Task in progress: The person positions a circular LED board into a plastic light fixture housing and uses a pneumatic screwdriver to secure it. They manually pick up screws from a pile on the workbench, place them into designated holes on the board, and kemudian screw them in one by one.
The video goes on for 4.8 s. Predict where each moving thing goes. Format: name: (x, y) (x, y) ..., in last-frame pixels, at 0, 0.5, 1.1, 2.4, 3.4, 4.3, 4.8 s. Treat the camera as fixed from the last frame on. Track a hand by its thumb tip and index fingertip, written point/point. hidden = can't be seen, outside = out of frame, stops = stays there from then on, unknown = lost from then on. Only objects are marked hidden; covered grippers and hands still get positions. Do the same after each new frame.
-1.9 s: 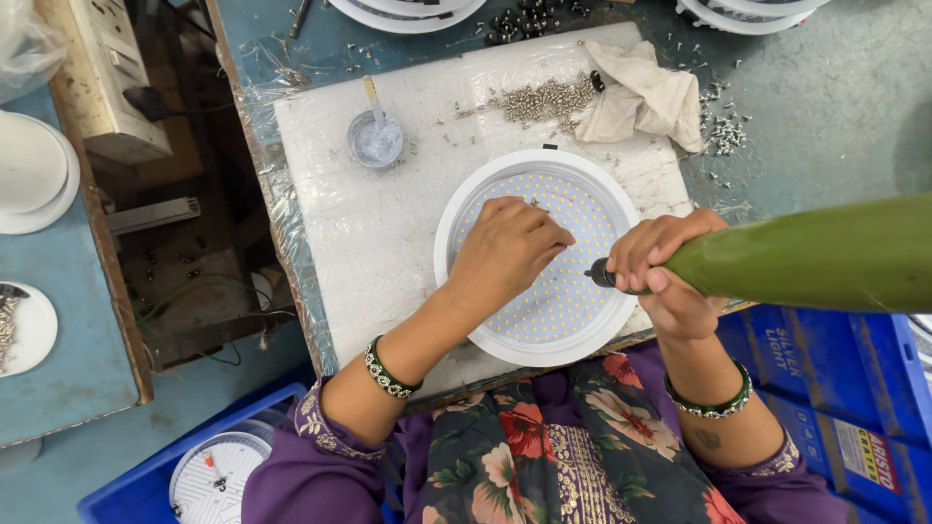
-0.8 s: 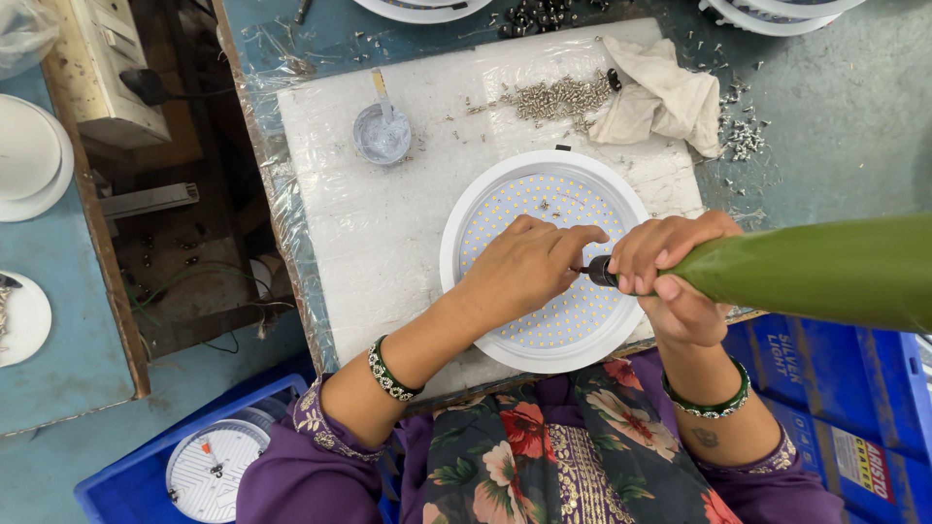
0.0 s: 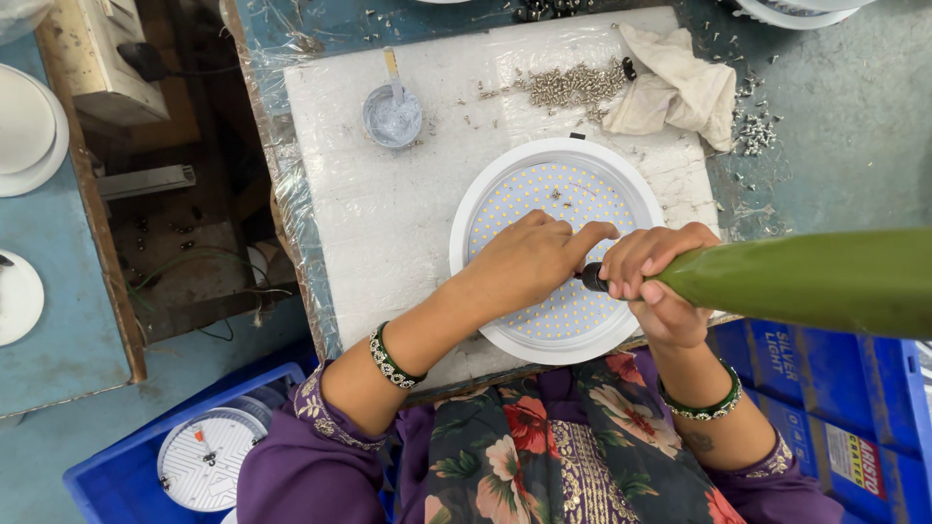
green powered screwdriver: (779, 279) (765, 271) (772, 269) (890, 305) (802, 312) (787, 295) (773, 289)
left hand: (580, 262)/(610, 227) (581, 264)/(609, 220) (575, 245)/(594, 199) (606, 306)/(600, 266) (594, 307)/(608, 261) stops
right hand: (645, 287)/(655, 266) (635, 284)/(646, 264) (640, 282)/(650, 263) (737, 328)/(741, 301) (655, 319)/(669, 302) (647, 312)/(662, 297) (641, 305)/(656, 291)

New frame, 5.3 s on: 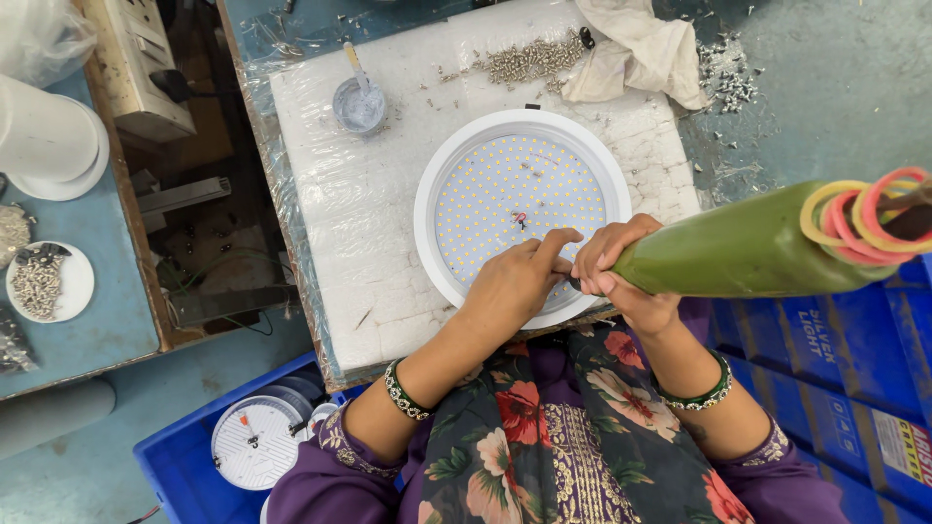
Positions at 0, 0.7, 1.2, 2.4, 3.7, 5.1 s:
green powered screwdriver: (728, 247) (824, 184) (803, 140) (620, 29) (556, 19) (800, 60)
left hand: (565, 276)/(574, 234) (515, 180)/(519, 159) (526, 180)/(520, 169) (470, 172)/(449, 105) (452, 148)/(441, 138) (532, 181)/(529, 169)
right hand: (596, 274)/(612, 259) (674, 227)/(695, 211) (640, 206)/(659, 186) (482, 121)/(502, 101) (454, 106)/(463, 93) (617, 164)/(630, 145)

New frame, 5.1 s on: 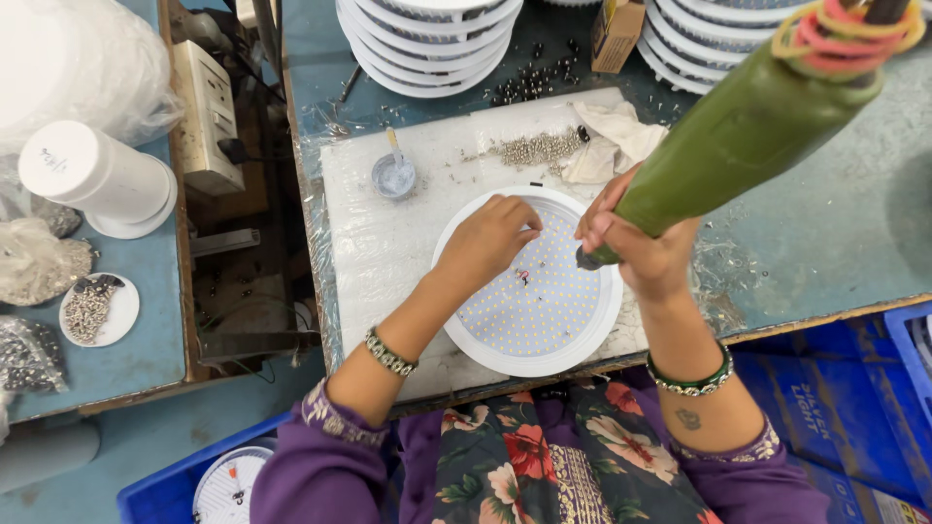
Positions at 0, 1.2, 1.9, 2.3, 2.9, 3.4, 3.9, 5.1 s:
green powered screwdriver: (728, 150) (667, 166) (587, 178) (575, 171) (575, 168) (734, 146) (761, 159) (700, 162)
small silver screw: hidden (522, 267) (502, 256) stops
left hand: (533, 239)/(531, 229) (510, 267)/(503, 238) (491, 257)/(487, 213) (490, 255)/(487, 214) (484, 242)/(476, 205) (448, 179)/(442, 169) (486, 194)/(484, 187) (573, 237)/(581, 195)
right hand: (601, 220)/(611, 206) (541, 228)/(551, 216) (503, 220)/(515, 209) (498, 220)/(507, 210) (496, 223)/(504, 211) (612, 215)/(625, 210) (627, 227)/(640, 213) (599, 196)/(615, 190)

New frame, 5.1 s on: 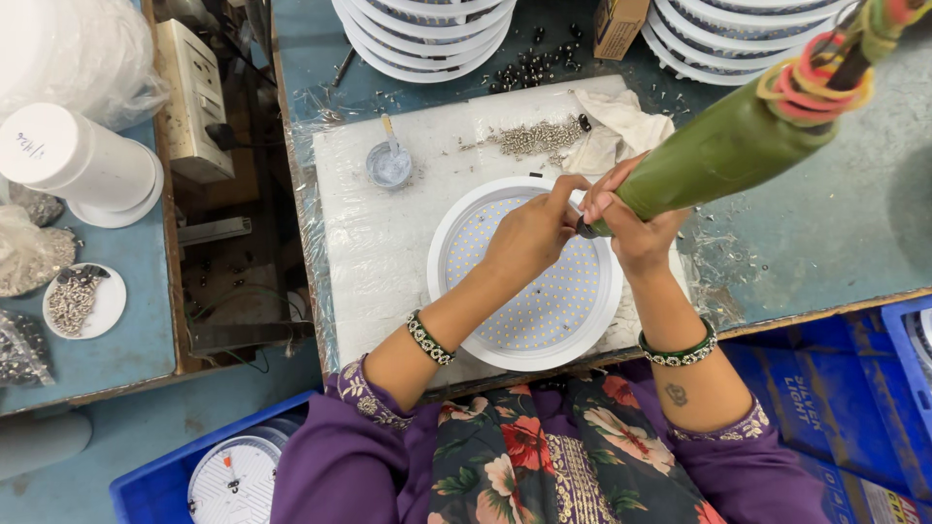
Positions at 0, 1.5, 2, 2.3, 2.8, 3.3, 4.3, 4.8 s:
green powered screwdriver: (706, 157) (697, 159) (768, 113) (761, 148) (798, 177) (779, 181) (737, 208) (634, 228)
small silver screw: hidden hidden hidden hidden hidden hidden (542, 303) (491, 293)
left hand: (573, 232)/(582, 190) (568, 223)/(574, 185) (519, 203)/(516, 175) (487, 245)/(484, 231) (521, 264)/(526, 259) (532, 276)/(532, 271) (535, 299)/(526, 268) (496, 288)/(487, 256)
right hand: (600, 191)/(617, 186) (598, 194)/(614, 185) (633, 188)/(647, 173) (632, 226)/(639, 216) (658, 253)/(666, 239) (647, 255)/(656, 239) (594, 284)/(599, 260) (521, 272)/(533, 256)

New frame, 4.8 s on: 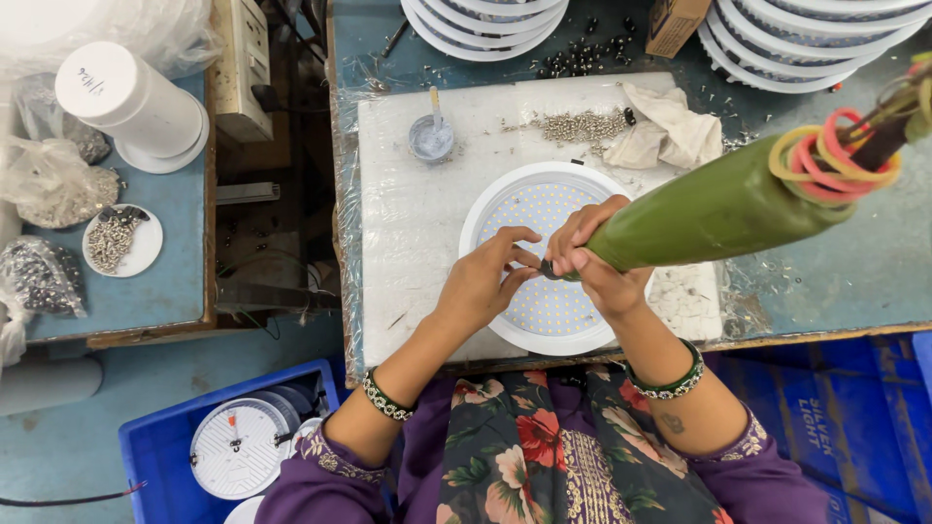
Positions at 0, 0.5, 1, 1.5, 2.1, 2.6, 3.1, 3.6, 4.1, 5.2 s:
green powered screwdriver: (699, 214) (701, 213) (651, 213) (617, 195) (606, 196) (603, 203) (851, 156) (817, 162) (828, 195) (614, 202)
small silver screw: (537, 269) (529, 265) (519, 260) hidden hidden hidden (547, 274) (547, 274) hidden hidden
left hand: (534, 270)/(530, 236) (530, 267)/(522, 232) (522, 268)/(521, 225) (519, 259)/(519, 222) (516, 256)/(516, 222) (518, 256)/(519, 223) (516, 165)/(512, 149) (520, 134)/(520, 128) (569, 258)/(573, 265) (498, 281)/(500, 270)
right hand: (575, 249)/(588, 234) (570, 250)/(581, 234) (548, 242)/(561, 231) (532, 235)/(543, 224) (523, 234)/(536, 227) (525, 244)/(537, 230) (701, 219)/(712, 213) (674, 237)/(687, 221) (662, 234)/(679, 222) (516, 251)/(529, 238)

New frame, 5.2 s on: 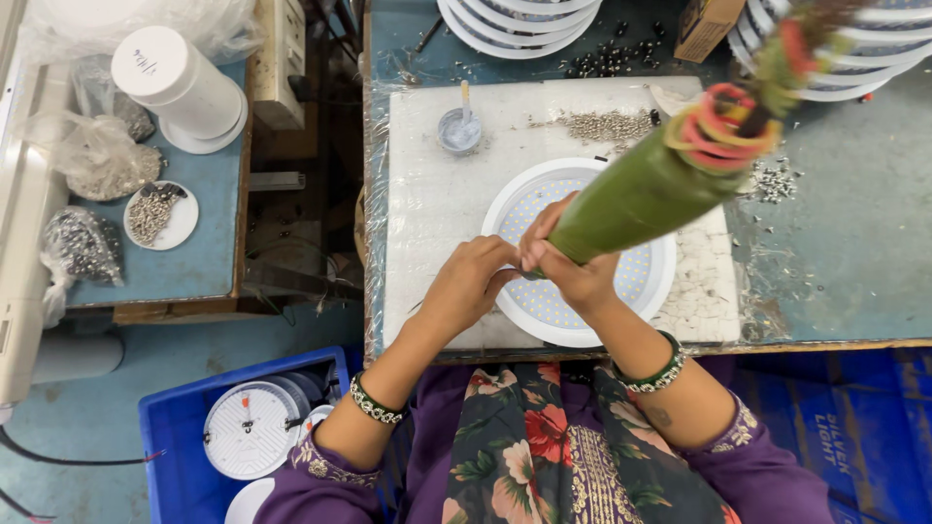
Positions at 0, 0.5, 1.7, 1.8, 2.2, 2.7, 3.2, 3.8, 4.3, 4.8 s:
green powered screwdriver: (636, 199) (632, 191) (802, 226) (796, 229) (774, 230) (622, 208) (593, 206) (566, 201) (573, 209) (576, 239)
left hand: (515, 277)/(518, 266) (518, 295)/(518, 268) (564, 295)/(571, 291) (563, 293)/(571, 289) (562, 296)/(567, 293) (521, 287)/(513, 241) (502, 283)/(505, 241) (496, 252)/(484, 227) stops
right hand: (537, 244)/(551, 231) (541, 241)/(552, 230) (637, 270)/(651, 256) (636, 272)/(650, 257) (619, 269)/(633, 256) (528, 256)/(538, 243) (519, 247)/(528, 240) (504, 247)/(513, 246) (503, 259)/(514, 244) (501, 269)/(513, 254)

